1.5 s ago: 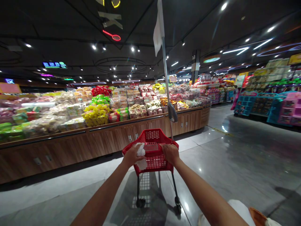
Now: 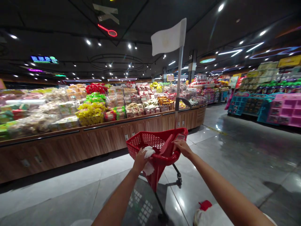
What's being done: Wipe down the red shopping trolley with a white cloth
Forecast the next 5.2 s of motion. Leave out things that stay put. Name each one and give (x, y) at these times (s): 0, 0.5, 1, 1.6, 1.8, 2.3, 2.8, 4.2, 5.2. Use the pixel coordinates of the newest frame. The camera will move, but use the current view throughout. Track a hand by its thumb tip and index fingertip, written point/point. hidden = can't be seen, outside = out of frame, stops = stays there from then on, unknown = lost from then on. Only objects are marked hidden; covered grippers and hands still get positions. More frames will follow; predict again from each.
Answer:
red shopping trolley: (158, 154) (155, 161) (152, 159) (152, 160) (153, 161) (152, 158) (154, 159) (160, 154) (161, 149)
white cloth: (149, 159) (152, 171) (154, 165) (153, 170) (141, 176) (137, 182) (136, 180) (160, 181) (171, 179)
left hand: (152, 156)/(151, 151) (154, 157)/(154, 160) (156, 160)/(156, 158) (155, 163)/(155, 161) (143, 169)/(144, 167) (136, 177)/(139, 174) (134, 179)/(137, 174) (160, 181)/(163, 177) (164, 171)/(161, 163)
right hand: (174, 140)/(173, 151) (173, 154)/(176, 159) (173, 149)/(176, 152) (161, 164)/(158, 160) (166, 161)/(161, 157) (153, 173)/(150, 164) (161, 174)/(156, 167) (162, 174)/(154, 164) (173, 179)/(173, 167)

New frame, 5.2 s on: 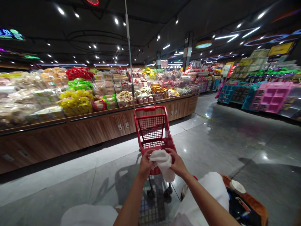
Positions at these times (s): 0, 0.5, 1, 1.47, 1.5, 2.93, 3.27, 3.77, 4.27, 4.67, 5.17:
red shopping trolley: (153, 138) (153, 138) (153, 138) (153, 138) (153, 138) (151, 143) (153, 141) (152, 141) (152, 144) (157, 146) (149, 147)
white cloth: (162, 163) (159, 158) (155, 157) (161, 154) (161, 154) (166, 167) (162, 165) (163, 165) (170, 165) (173, 171) (166, 174)
left hand: (156, 157)/(153, 149) (132, 153)/(149, 151) (134, 148)/(131, 144) (143, 154)/(144, 155) (145, 153)/(145, 154) (145, 171)/(148, 160) (146, 169)/(151, 156) (148, 172)/(151, 157) unknown
right hand: (165, 163)/(165, 152) (168, 149)/(164, 152) (175, 145)/(174, 142) (175, 144)/(176, 145) (174, 143)/(175, 145) (168, 164)/(165, 162) (152, 169)/(151, 164) (157, 170)/(155, 165) (167, 168)/(165, 165) (170, 176)/(166, 173) (154, 170)/(152, 166)

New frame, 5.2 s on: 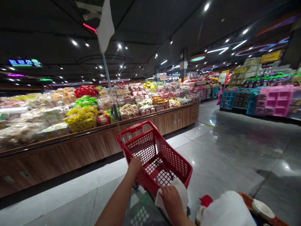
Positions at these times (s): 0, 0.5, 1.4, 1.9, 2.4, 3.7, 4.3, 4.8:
red shopping trolley: (155, 162) (137, 164) (137, 164) (137, 162) (140, 162) (154, 165) (158, 165) (161, 165)
white cloth: (175, 193) (166, 181) (163, 174) (173, 175) (161, 175) (178, 167) (179, 168) hidden
left hand: (143, 167)/(143, 163) (139, 173)/(138, 172) (141, 169)/(140, 168) (142, 169)/(141, 166) (144, 169)/(143, 166) (148, 168)/(144, 165) (139, 166)/(139, 163) (134, 158)/(131, 157)
right hand: (161, 189)/(159, 184) (170, 186)/(163, 172) (163, 174)/(160, 170) (173, 178)/(166, 167) (160, 171)/(155, 167) (180, 164)/(176, 156) (180, 164)/(175, 160) unknown

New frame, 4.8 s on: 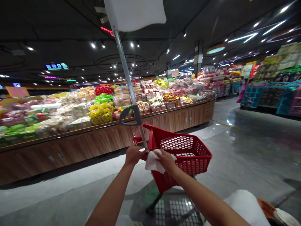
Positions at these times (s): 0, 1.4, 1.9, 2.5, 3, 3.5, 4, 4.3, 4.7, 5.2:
red shopping trolley: (172, 158) (172, 144) (177, 146) (169, 150) (167, 148) stops
white cloth: hidden (184, 154) (177, 148) (171, 152) (169, 145) (177, 143) (182, 142) (177, 144) (167, 143) (174, 140)
left hand: (146, 149)/(144, 148) (161, 138)/(161, 133) (164, 140)/(165, 140) (156, 144)/(156, 148) (155, 143)/(154, 148) (157, 142)/(157, 147) (158, 142)/(158, 147) (157, 142)/(156, 147) (160, 142)/(159, 146) (146, 143)/(151, 141)

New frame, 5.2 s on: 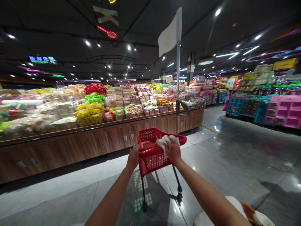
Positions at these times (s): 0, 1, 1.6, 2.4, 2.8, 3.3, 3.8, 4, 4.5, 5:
red shopping trolley: (158, 152) (156, 153) (158, 157) (157, 160) (158, 161) (158, 163) (159, 163) (160, 162) (160, 162) hidden
white cloth: (165, 145) (178, 146) (179, 156) (186, 169) (174, 166) (176, 173) (156, 176) (174, 174) (155, 174) (162, 164)
left hand: (136, 147)/(141, 146) (152, 152)/(153, 146) (154, 162)/(154, 155) (147, 167)/(146, 160) (149, 168)/(147, 160) (147, 172)/(145, 163) unknown
right hand: (164, 143)/(162, 141) (180, 145)/(177, 143) (177, 159)/(176, 148) (182, 161)/(179, 153) (170, 162)/(169, 156) (171, 164)/(170, 161) (153, 169)/(154, 167) (168, 165)/(168, 165) (154, 167)/(153, 167) (160, 160)/(155, 152)

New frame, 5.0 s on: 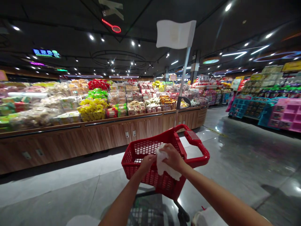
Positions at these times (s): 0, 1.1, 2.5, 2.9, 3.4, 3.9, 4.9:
white cloth: (166, 163) (180, 165) (174, 167) (165, 171) (189, 161) (161, 170) (177, 166)
right hand: (164, 160)/(159, 151) (180, 167)/(176, 155) (168, 166)/(167, 162) (160, 168)/(160, 166) (185, 158)/(180, 153) (157, 169)/(155, 166) (172, 165)/(169, 160)

